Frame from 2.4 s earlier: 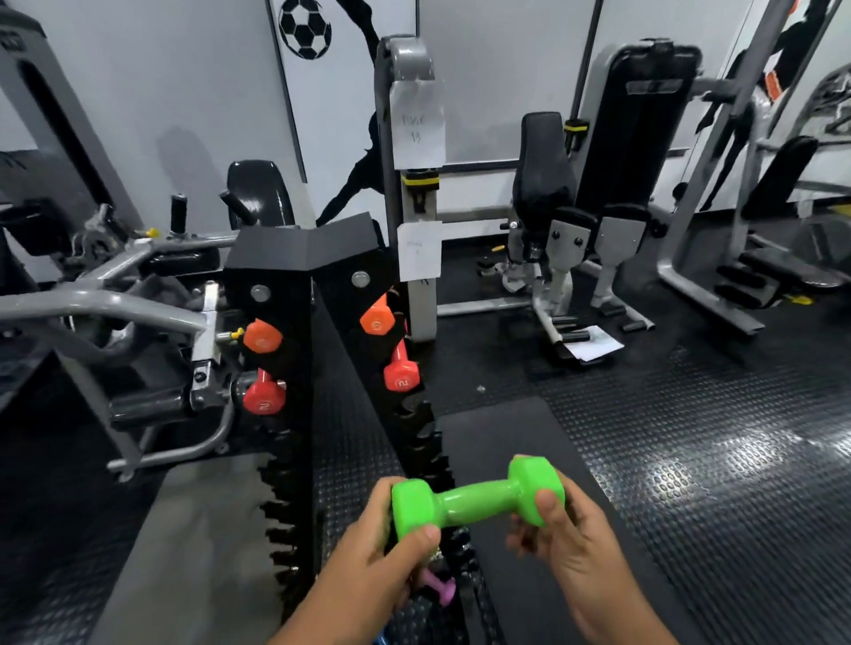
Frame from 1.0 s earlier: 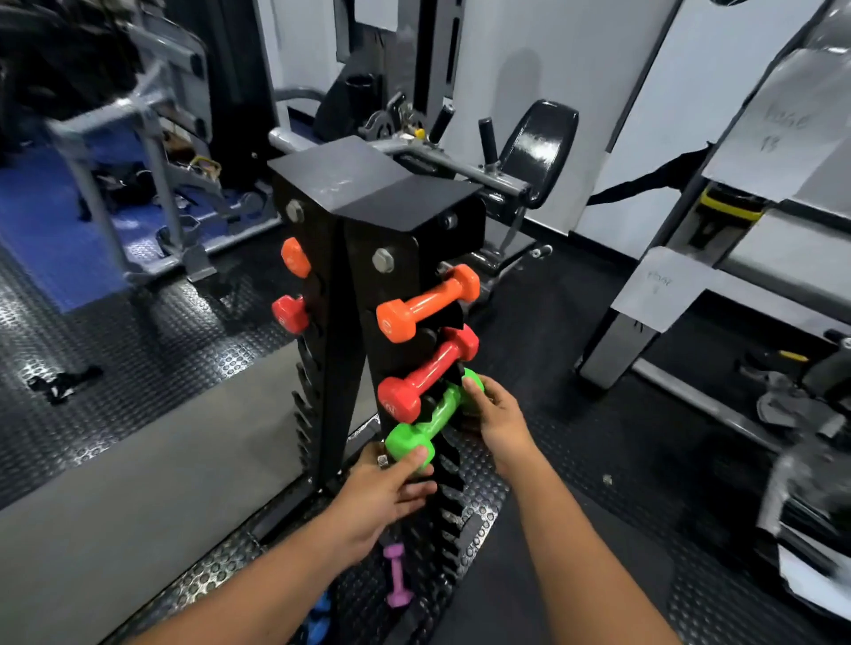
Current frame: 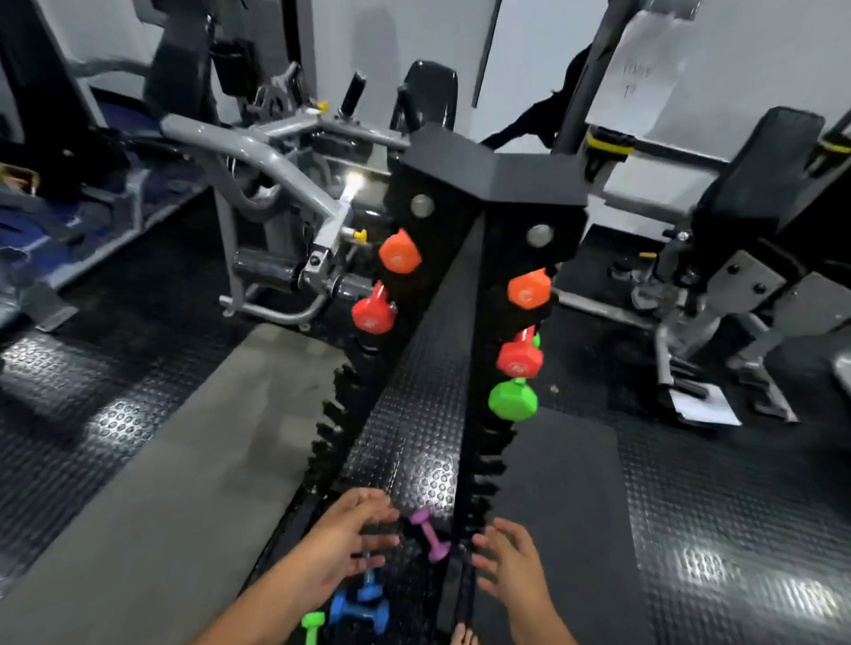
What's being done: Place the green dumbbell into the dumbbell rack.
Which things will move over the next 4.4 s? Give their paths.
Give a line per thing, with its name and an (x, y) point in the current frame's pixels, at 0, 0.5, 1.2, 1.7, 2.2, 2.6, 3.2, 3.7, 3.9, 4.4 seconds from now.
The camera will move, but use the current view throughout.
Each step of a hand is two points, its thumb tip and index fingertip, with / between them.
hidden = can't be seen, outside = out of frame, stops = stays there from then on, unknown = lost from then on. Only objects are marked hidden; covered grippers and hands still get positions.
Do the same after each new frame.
green dumbbell: (311, 632) (311, 632) (311, 632) (311, 632) outside outside (48, 587) (77, 393) (181, 320) (331, 294)
left hand: (385, 500)/(386, 502) (261, 553)/(271, 551) outside (306, 614)/(305, 612) (319, 631)/(314, 618) outside/(301, 624) outside/(61, 529) (36, 424)/(89, 328) (155, 341)/(190, 283) (342, 278)/(356, 285)
right hand: (489, 535)/(487, 529) outside outside outside outside outside (73, 622)/(160, 561) (112, 437)/(203, 398) (164, 386)/(252, 361) (289, 314)/(339, 334)

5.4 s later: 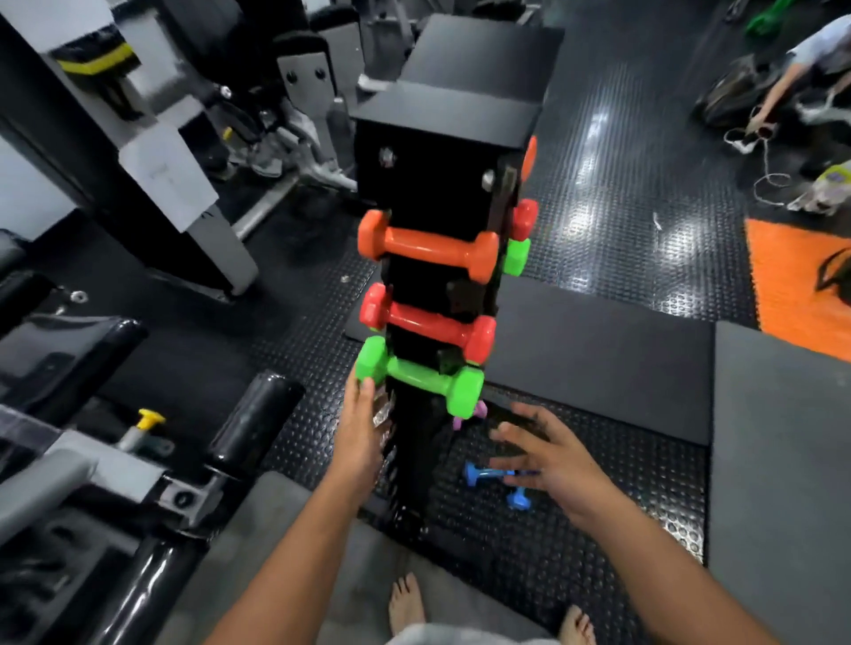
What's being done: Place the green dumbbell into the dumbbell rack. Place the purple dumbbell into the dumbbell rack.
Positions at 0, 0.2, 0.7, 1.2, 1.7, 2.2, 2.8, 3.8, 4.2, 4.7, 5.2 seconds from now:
green dumbbell: (418, 376) (445, 391) stops
purple dumbbell: (569, 488) (569, 488) (569, 488) (569, 488) (569, 488) (570, 488) (585, 478) (805, 391) (766, 377) (707, 340) (642, 276)
left hand: (370, 378)/(375, 359) (382, 414)/(380, 394) (525, 470)/(523, 467) (561, 430)/(566, 430) (597, 456)/(598, 455) (566, 477)/(548, 482) (580, 473)/(570, 477) outside/(844, 385) (817, 388)/(788, 380) (738, 345)/(684, 328) (646, 278)/(639, 287)
right hand: (501, 428)/(505, 411) (567, 447)/(566, 431) (659, 446)/(654, 446) (662, 417)/(659, 418) (654, 428)/(650, 427) (599, 492)/(591, 476) (613, 480)/(602, 464) outside outside outside/(826, 316) (711, 286)/(674, 262)

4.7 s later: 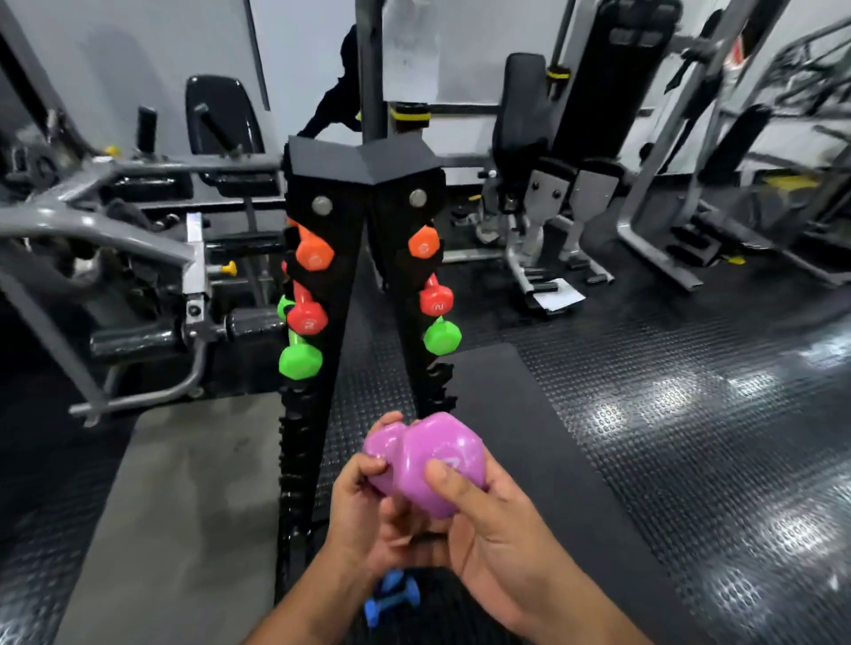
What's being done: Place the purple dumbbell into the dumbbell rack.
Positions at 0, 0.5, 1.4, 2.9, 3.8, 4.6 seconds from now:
purple dumbbell: (423, 461) (502, 417) (479, 366) (444, 345) (444, 346) (448, 367)
left hand: (401, 456)/(408, 427) (458, 398)/(469, 415) (494, 382)/(484, 369) (440, 367)/(444, 370) (439, 364)/(443, 373) (391, 388)/(397, 391)
right hand: (423, 487)/(403, 442) (485, 444)/(487, 406) (474, 356)/(475, 360) (438, 337)/(435, 349) (467, 362)/(451, 357) (459, 416)/(462, 409)

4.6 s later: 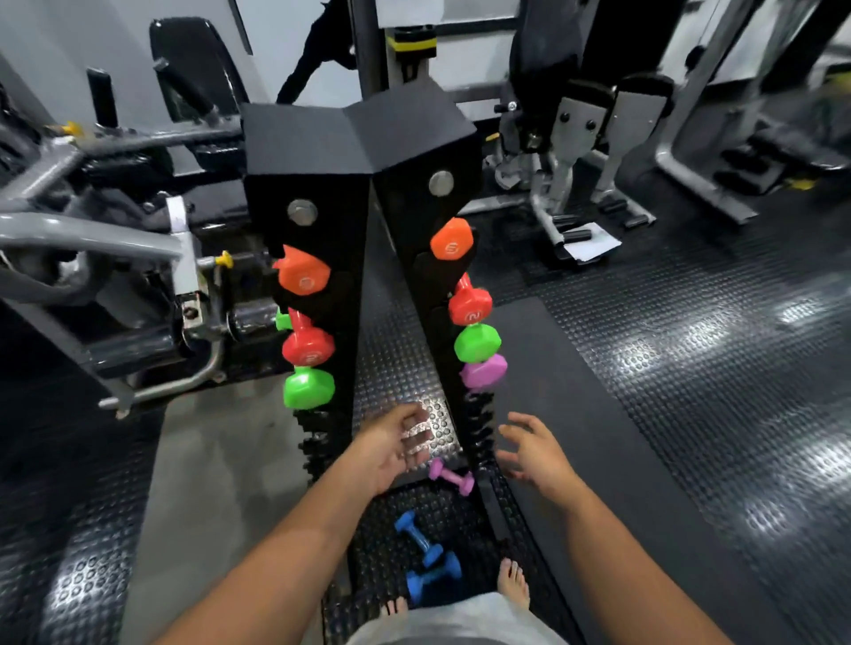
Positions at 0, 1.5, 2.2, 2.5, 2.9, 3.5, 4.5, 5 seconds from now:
purple dumbbell: (451, 476) (451, 476) (451, 476) (451, 476) (448, 478) (445, 478) (393, 541) outside
left hand: (419, 409)/(426, 411) (413, 571)/(421, 568) (435, 536)/(433, 531) (436, 542)/(423, 514) (428, 558)/(421, 532) (430, 561)/(422, 556) (423, 581)/(380, 506) outside/(143, 644)
right hand: (501, 431)/(503, 421) (503, 582)/(497, 579) (475, 531)/(474, 534) (448, 511)/(454, 502) (453, 493)/(455, 480) (445, 487)/(448, 478) (393, 578)/(380, 557) outside

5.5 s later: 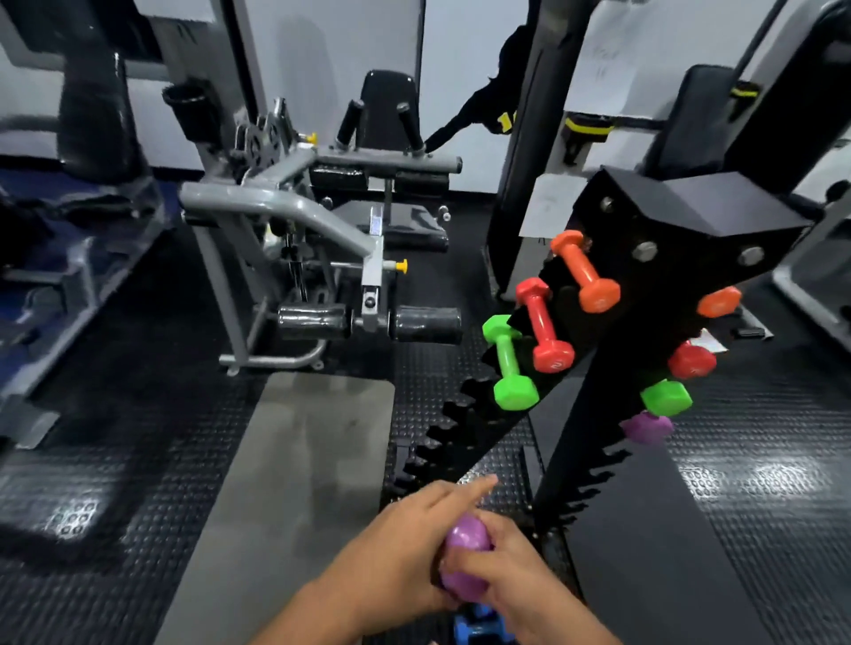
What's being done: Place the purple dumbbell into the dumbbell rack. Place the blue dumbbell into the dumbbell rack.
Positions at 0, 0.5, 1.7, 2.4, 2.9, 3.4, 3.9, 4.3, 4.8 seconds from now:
purple dumbbell: (465, 555) (471, 434) (482, 394) (474, 401) stops
left hand: (478, 596)/(498, 472) (434, 400)/(449, 421) (479, 345)/(466, 377) (467, 365)/(467, 382) (463, 416)/(471, 427) (481, 531)/(485, 536) (518, 609)/(523, 616) outside outside
right hand: (437, 590)/(430, 537) (515, 454)/(482, 440) (467, 412)/(467, 422) (467, 439)/(489, 440) (569, 511)/(568, 502) (584, 642)/(577, 643) outside outside outside

